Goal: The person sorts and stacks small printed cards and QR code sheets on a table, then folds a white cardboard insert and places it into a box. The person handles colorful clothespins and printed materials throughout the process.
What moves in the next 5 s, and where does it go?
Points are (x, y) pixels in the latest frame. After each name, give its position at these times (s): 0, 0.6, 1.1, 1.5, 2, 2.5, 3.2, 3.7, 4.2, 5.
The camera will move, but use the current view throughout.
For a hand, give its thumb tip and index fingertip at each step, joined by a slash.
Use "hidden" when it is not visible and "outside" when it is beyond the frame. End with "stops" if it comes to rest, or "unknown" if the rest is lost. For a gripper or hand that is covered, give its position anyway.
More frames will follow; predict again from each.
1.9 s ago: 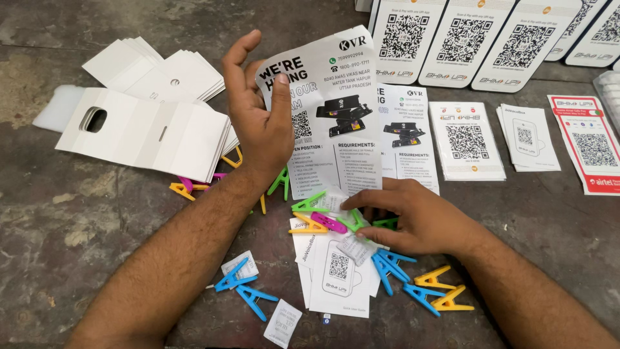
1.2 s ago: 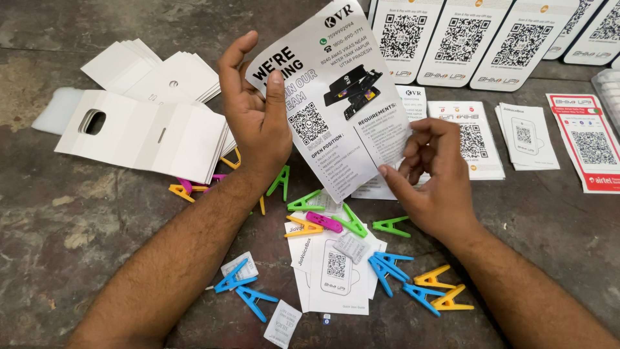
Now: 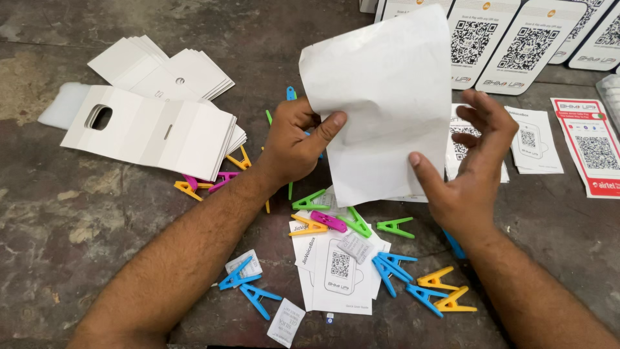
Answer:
We're Hiring flyer: (383, 107) (391, 136) (368, 141) (370, 145) (366, 140) (388, 130) (400, 128) (397, 140) stops
left hand: (342, 120)/(351, 116) (370, 155)/(372, 81) (338, 126)/(355, 103) (334, 138)/(323, 89) (330, 128)/(322, 73) (342, 104)/(326, 48) (356, 157)/(362, 97) (364, 191)/(369, 118) (363, 204)/(370, 120) (362, 200)/(370, 123)
right hand: (414, 157)/(456, 112) (399, 190)/(383, 180) (380, 188)/(377, 159) (387, 177)/(400, 128) (380, 188)/(388, 140) (418, 146)/(422, 111) (436, 137)/(438, 114) (428, 144)/(437, 126) (423, 149)/(438, 131) (417, 152)/(434, 127)

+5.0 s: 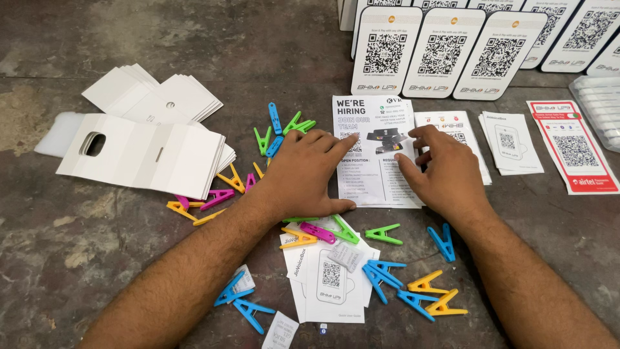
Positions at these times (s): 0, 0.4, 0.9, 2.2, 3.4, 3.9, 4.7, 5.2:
stack of white cardboard inserts: (143, 153) (143, 153) (143, 153) (143, 153) (143, 153) (145, 151) (249, 187) (256, 188)
left hand: (349, 209)/(352, 136) (352, 205)/(350, 128) (349, 199)/(352, 129) (318, 154)/(312, 136) (289, 111)/(273, 77) (167, 197)/(177, 112) (264, 242)/(266, 134) (287, 244)/(280, 123)
right hand: (398, 160)/(413, 136) (398, 161)/(414, 135) (402, 159)/(418, 138) (380, 177)/(384, 153) (372, 188)/(370, 166) (372, 189)/(370, 168) (365, 204)/(358, 167) (362, 216)/(358, 171)

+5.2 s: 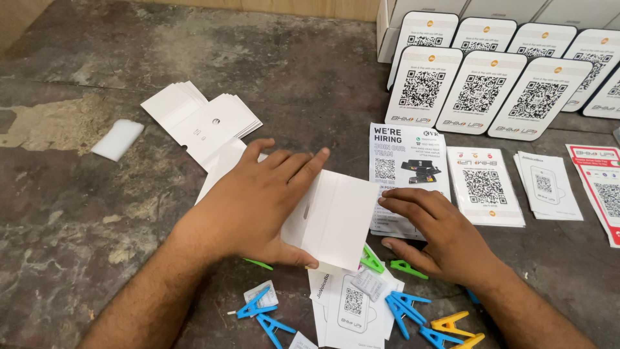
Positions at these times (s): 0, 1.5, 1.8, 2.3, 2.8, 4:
white cardboard insert: (289, 207) (343, 110) (341, 108) (336, 95) (336, 96) (338, 87)
white cardboard insert: hidden (278, 209) (278, 209) (278, 209) (278, 209) (333, 151)
left hand: (313, 265)/(316, 152) (316, 169)/(316, 136) (311, 156)/(310, 103) (313, 150)/(320, 115) (320, 152)/(318, 120) (293, 122)/(283, 98)
right hand: (386, 245)/(385, 201) (376, 167)/(372, 136) (375, 169)/(367, 145) (366, 194)/(356, 150) (364, 184)/(364, 143) (351, 209)/(378, 134)

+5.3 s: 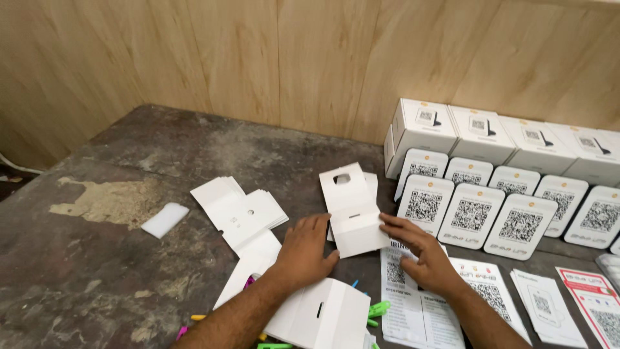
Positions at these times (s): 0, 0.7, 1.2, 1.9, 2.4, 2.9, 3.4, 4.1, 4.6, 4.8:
white cardboard insert: (353, 210) (347, 216) (346, 211) (351, 207) (346, 208) (346, 211) (328, 205) stops
white cardboard insert: (302, 305) (302, 305) (302, 305) (302, 305) (302, 305) (302, 305) (302, 305) (301, 299) (322, 250) (317, 253)
left hand: (336, 254)/(328, 214) (323, 250)/(315, 205) (326, 250)/(323, 212) (325, 248)/(327, 218) (324, 246)/(325, 231) (323, 246)/(317, 230) (323, 244)/(317, 229) (313, 221)/(315, 213) (338, 263)/(342, 250) (347, 270)/(351, 265)
right hand: (407, 259)/(377, 225) (385, 266)/(366, 241) (391, 267)/(366, 232) (380, 267)/(365, 241) (368, 266)/(366, 242) (371, 264)/(368, 241) (368, 268)/(365, 240) outside/(324, 278) (366, 285)/(356, 233) (368, 279)/(355, 238)

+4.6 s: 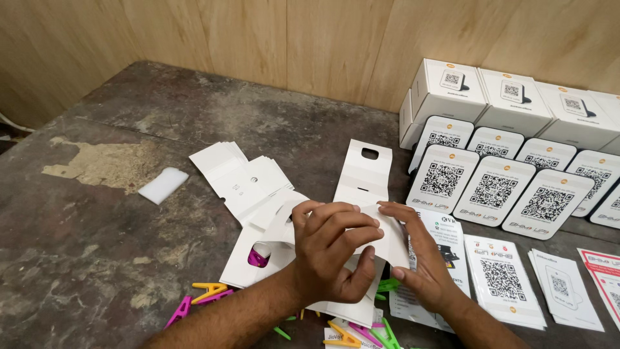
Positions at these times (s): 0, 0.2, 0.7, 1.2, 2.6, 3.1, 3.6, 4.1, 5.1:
white cardboard insert: (344, 228) (337, 229) (366, 180) (378, 191) (370, 187) (368, 188) (366, 186) (366, 186) (368, 223)
white cardboard insert: (286, 206) (286, 206) (286, 206) (286, 206) (286, 206) (286, 206) (286, 206) (286, 206) (325, 227)
left hand: (367, 247)/(374, 233) (375, 254)/(381, 249) (383, 255)/(368, 222) (373, 248)/(362, 229) (351, 231)/(343, 200) (351, 229)/(342, 210) (349, 229)/(342, 208) (346, 229)/(342, 210) (356, 228)/(359, 215)
right hand: (395, 272)/(383, 212) (396, 265)/(380, 217) (383, 247)/(408, 207) (411, 228)/(410, 221) (372, 252)/(379, 212) (371, 249)/(378, 211) (375, 243)/(386, 211) (373, 247)/(384, 216) (385, 245)/(383, 239)

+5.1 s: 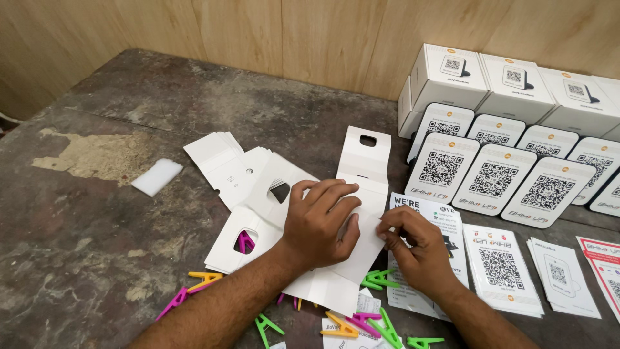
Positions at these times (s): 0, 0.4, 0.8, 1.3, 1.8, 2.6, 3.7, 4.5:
white cardboard insert: (320, 215) (365, 168) (364, 166) (367, 170) stops
white cardboard insert: hidden (283, 259) (283, 259) (283, 259) (283, 259) (283, 259) (300, 233) (379, 215)
left hand: (352, 216)/(356, 204) (349, 216)/(351, 191) (342, 218)/(337, 187) (344, 218)/(338, 191) (345, 217)/(337, 191) (346, 217)/(339, 193) (383, 267)/(389, 249) (368, 226)/(368, 210)
right hand: (382, 233)/(380, 227) (394, 218)/(385, 201) (381, 230)/(381, 203) (380, 230)/(385, 210) (383, 232)/(386, 209) (386, 234)/(386, 208) (371, 288)/(374, 222) (384, 245)/(417, 190)

